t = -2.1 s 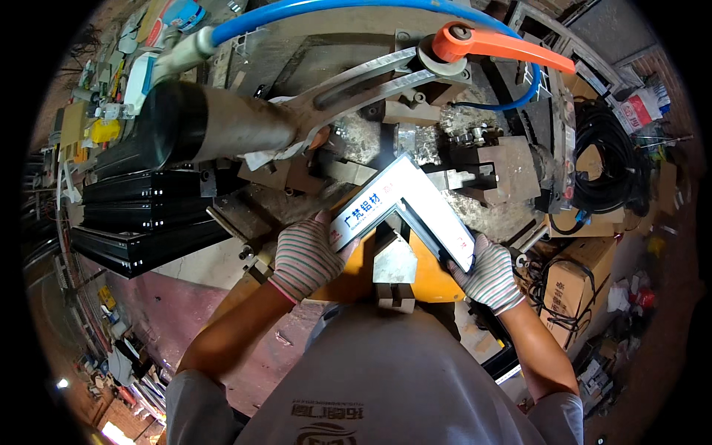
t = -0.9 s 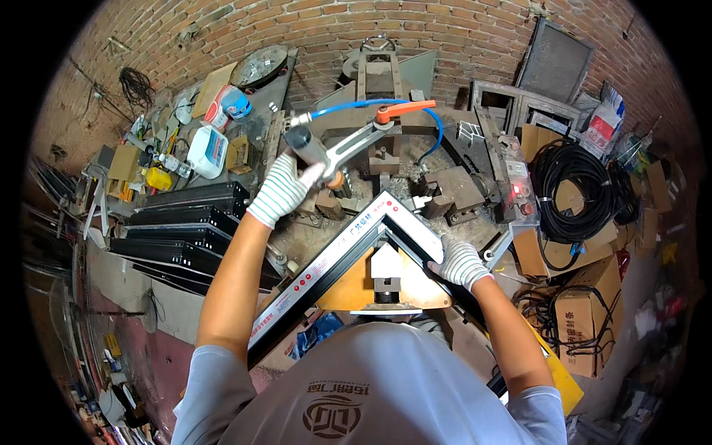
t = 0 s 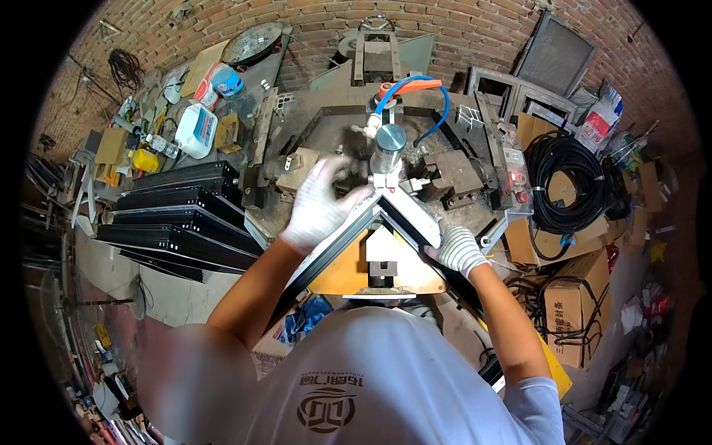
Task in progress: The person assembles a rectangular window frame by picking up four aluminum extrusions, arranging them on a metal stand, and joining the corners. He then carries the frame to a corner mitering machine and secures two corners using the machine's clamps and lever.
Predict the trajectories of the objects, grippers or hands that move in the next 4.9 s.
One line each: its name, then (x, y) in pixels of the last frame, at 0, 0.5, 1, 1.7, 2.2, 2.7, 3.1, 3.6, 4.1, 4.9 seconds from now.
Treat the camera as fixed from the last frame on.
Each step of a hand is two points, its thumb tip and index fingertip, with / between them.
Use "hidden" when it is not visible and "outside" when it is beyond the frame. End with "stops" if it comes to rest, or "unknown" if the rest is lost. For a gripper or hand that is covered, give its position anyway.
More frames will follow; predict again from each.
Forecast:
black aluminum window frame with white film: (382, 206) (380, 210) (379, 213) (379, 199) (385, 197) (386, 193) (361, 213) (378, 199) stops
left hand: (366, 197)/(348, 165) (342, 247)/(325, 228) (340, 248)/(325, 230) (342, 244)/(330, 227) (343, 246)/(332, 225) (342, 246)/(331, 226) (339, 248)/(325, 224) (334, 246)/(326, 222) stops

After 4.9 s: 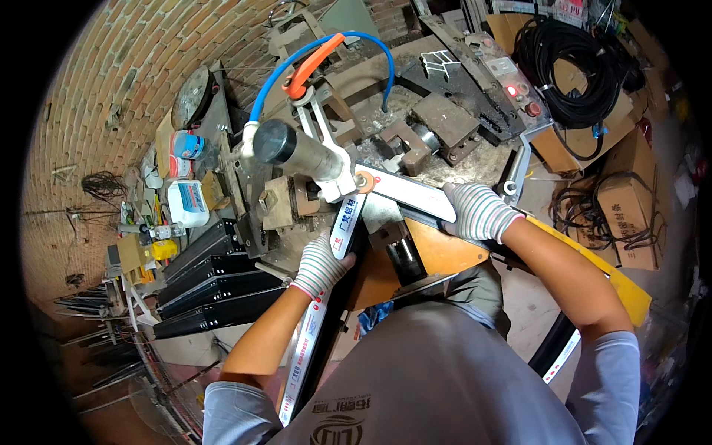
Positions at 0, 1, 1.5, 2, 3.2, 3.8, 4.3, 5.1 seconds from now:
black aluminum window frame with white film: (376, 185) (365, 183) (345, 241) (289, 417) (288, 352) (307, 195) (389, 186) (548, 257)
swiveling clamp arm with pneumatic cylinder: (314, 156) (285, 173) (246, 158) stops
left hand: (351, 256)/(334, 233) (281, 179)/(259, 178) (270, 372)/(272, 373) outside (278, 436)/(283, 437) (283, 349)/(266, 352) (338, 286)/(310, 292) (313, 353)/(273, 328)
right hand: (450, 222)/(454, 200) (437, 218)/(449, 197) (435, 214)/(445, 191) (444, 193)/(456, 160) (641, 232)/(651, 228) (636, 337)/(640, 341) (639, 349)/(644, 355) (633, 343)/(636, 354)

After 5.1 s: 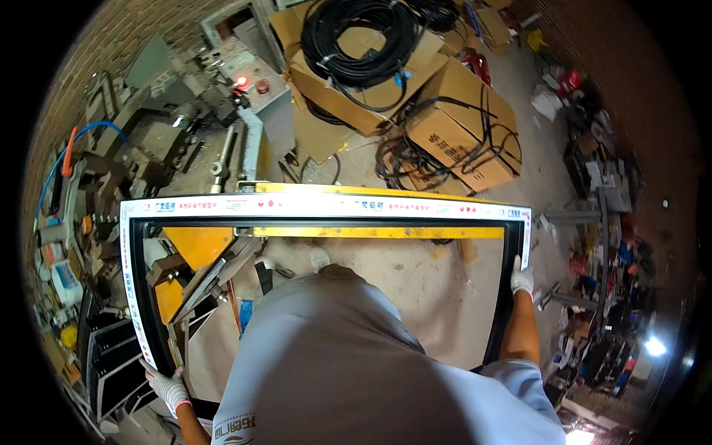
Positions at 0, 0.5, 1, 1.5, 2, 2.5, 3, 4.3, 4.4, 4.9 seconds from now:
black aluminum window frame with white film: (328, 211) (339, 212) (288, 208) (144, 205) (143, 209) (150, 206) (149, 206) (156, 209) (156, 209) (149, 211)
swiveling clamp arm with pneumatic cylinder: (58, 206) (58, 206) (58, 206) (58, 206) (58, 206) (58, 206) (58, 206) (89, 199) (86, 210) (86, 210)
left hand: (178, 375)/(137, 360) (174, 374)/(132, 355) (181, 368)/(143, 351) (167, 349)/(137, 345) (155, 283)/(134, 276) (154, 263)/(145, 279) (153, 261)/(145, 279) (96, 208)/(86, 202) (99, 217)/(88, 210) (153, 266)/(143, 268)
right hand: (515, 256)/(529, 264) (515, 266)/(524, 274) (515, 259)/(522, 270) (317, 192)/(309, 171) (200, 212)/(204, 185) (204, 218)/(203, 198) (201, 220)/(204, 199) (199, 219)/(201, 197) stops

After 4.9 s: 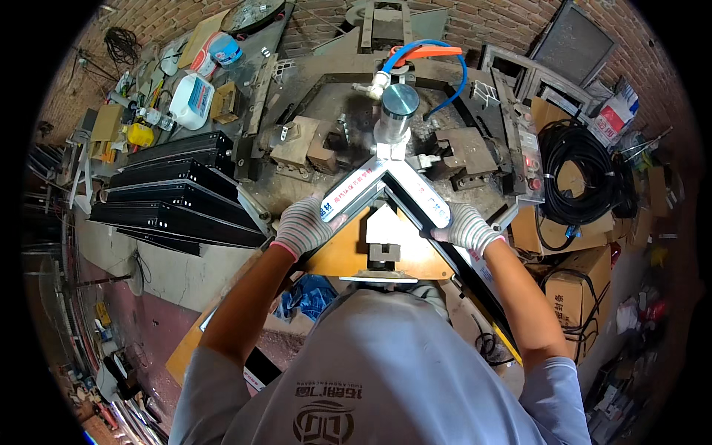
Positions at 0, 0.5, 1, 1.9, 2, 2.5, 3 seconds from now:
black aluminum window frame with white film: (386, 176) (381, 183) (384, 187) (378, 168) stops

